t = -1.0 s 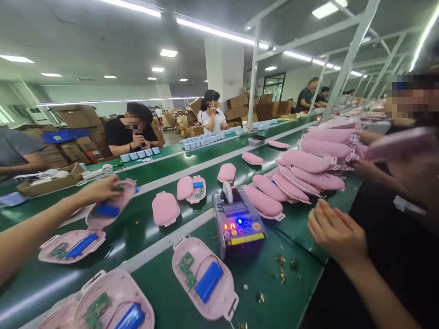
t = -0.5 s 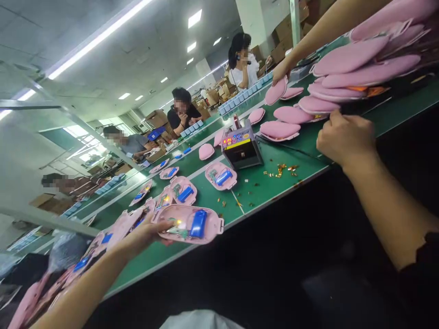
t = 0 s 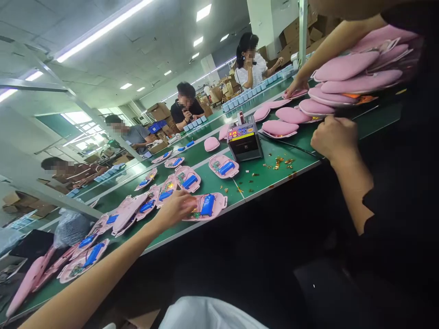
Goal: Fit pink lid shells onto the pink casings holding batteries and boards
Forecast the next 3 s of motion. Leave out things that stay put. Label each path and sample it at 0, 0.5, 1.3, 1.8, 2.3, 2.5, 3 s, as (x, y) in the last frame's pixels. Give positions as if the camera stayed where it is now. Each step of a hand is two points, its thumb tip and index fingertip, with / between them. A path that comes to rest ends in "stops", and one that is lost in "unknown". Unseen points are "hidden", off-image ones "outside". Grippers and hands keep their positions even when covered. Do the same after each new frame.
pink casing with battery and board: (200, 207) (198, 207) (189, 203) stops
pink lid shell with wire: hidden hidden (221, 182) (183, 189) (182, 190) (182, 189) (187, 184)
left hand: (194, 205)/(195, 204) (190, 206)/(190, 210) (181, 199)/(182, 202) (177, 196)/(180, 196) (177, 191)/(183, 186) (177, 191)/(182, 187) (176, 184)/(180, 196)
right hand: (349, 131)/(321, 140) (323, 123)/(324, 134) (219, 164)/(236, 149) (178, 182)/(175, 189) (176, 185)/(176, 185) (178, 187)/(175, 185) (234, 144)/(245, 153)

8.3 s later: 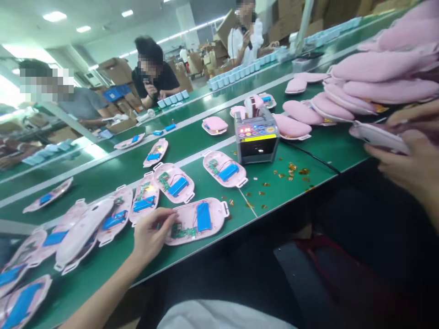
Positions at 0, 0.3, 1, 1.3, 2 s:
pink casing with battery and board: (194, 221) (194, 230) stops
pink lid shell with wire: hidden (187, 201) (161, 203) (163, 204) (178, 200)
left hand: (176, 214)/(176, 215) (155, 221)/(160, 221) (151, 212)/(153, 204) (154, 207)/(160, 205) (160, 203)/(169, 202)
right hand: (429, 127)/(400, 167) (190, 197)/(202, 187) (156, 199)/(157, 179) (161, 200)/(159, 196) (236, 158)/(249, 162)

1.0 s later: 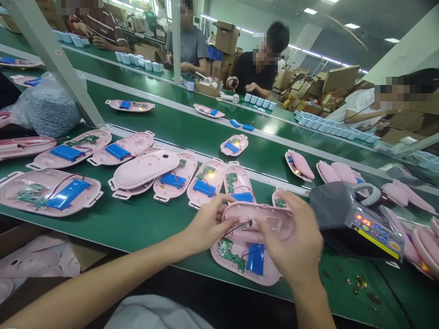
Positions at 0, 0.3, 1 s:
pink lid shell with wire: (259, 222) (246, 214) (257, 220)
right hand: (258, 214)/(273, 197) (245, 208)/(242, 201) (372, 250)/(364, 255)

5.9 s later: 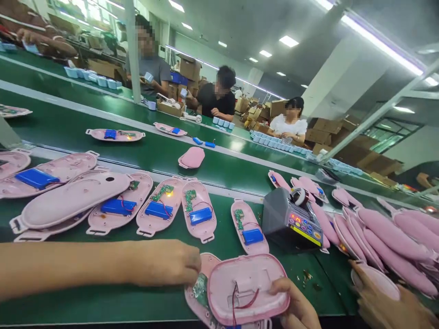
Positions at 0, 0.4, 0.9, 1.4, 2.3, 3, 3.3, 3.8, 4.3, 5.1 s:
pink casing with battery and board: (206, 294) (208, 297) (209, 293) (223, 305) (227, 300) stops
pink lid shell with wire: (247, 288) (249, 285) (247, 284) (255, 264) (222, 260) (231, 251) (230, 248) (232, 250) (215, 247) (221, 255)
left hand: (190, 276)/(188, 291) (190, 276)/(182, 288) (209, 253)/(207, 264) (206, 266)/(212, 270) (218, 256)/(214, 236) (221, 247)/(222, 242) (220, 247)/(221, 238) (219, 250)/(221, 245) (211, 252)/(214, 248) (215, 248)/(212, 248)
right hand: (276, 303)/(271, 297) (266, 271)/(276, 249) (266, 275)/(272, 262) (271, 262)/(281, 253) (225, 248)/(218, 243) (303, 249)/(295, 254) (297, 237)/(291, 240) (288, 256)/(285, 258) (216, 238)/(219, 245) (224, 239)/(217, 238)

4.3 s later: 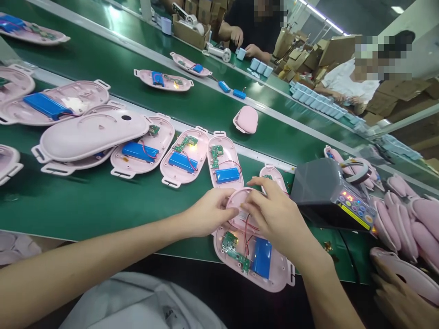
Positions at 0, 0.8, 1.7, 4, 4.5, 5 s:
pink lid shell with wire: (247, 210) (255, 219) (252, 250) hidden hidden hidden
pink casing with battery and board: (163, 80) (163, 80) (163, 80) (241, 250) (248, 254) (243, 250)
left hand: (244, 215)/(246, 211) (250, 212)/(243, 210) (235, 276)/(253, 234) (240, 238)/(232, 236) (246, 237)/(235, 229) (234, 223)/(227, 222)
right hand: (250, 202)/(251, 209) (260, 205)/(251, 202) unknown

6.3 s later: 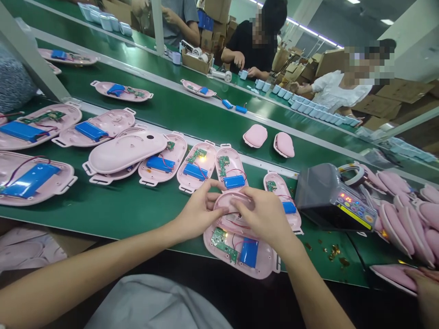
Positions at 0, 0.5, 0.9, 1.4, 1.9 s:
pink lid shell with wire: (235, 212) (246, 211) (243, 209) (233, 208) (232, 207)
left hand: (236, 210)/(226, 194) (238, 206)/(235, 203) (239, 205)/(235, 201) (229, 206)/(232, 201) (223, 205)/(228, 204)
right hand: (239, 200)/(237, 199) (360, 237)/(337, 238) (350, 228)/(338, 231) (233, 198)/(235, 205) (230, 198)/(245, 200)

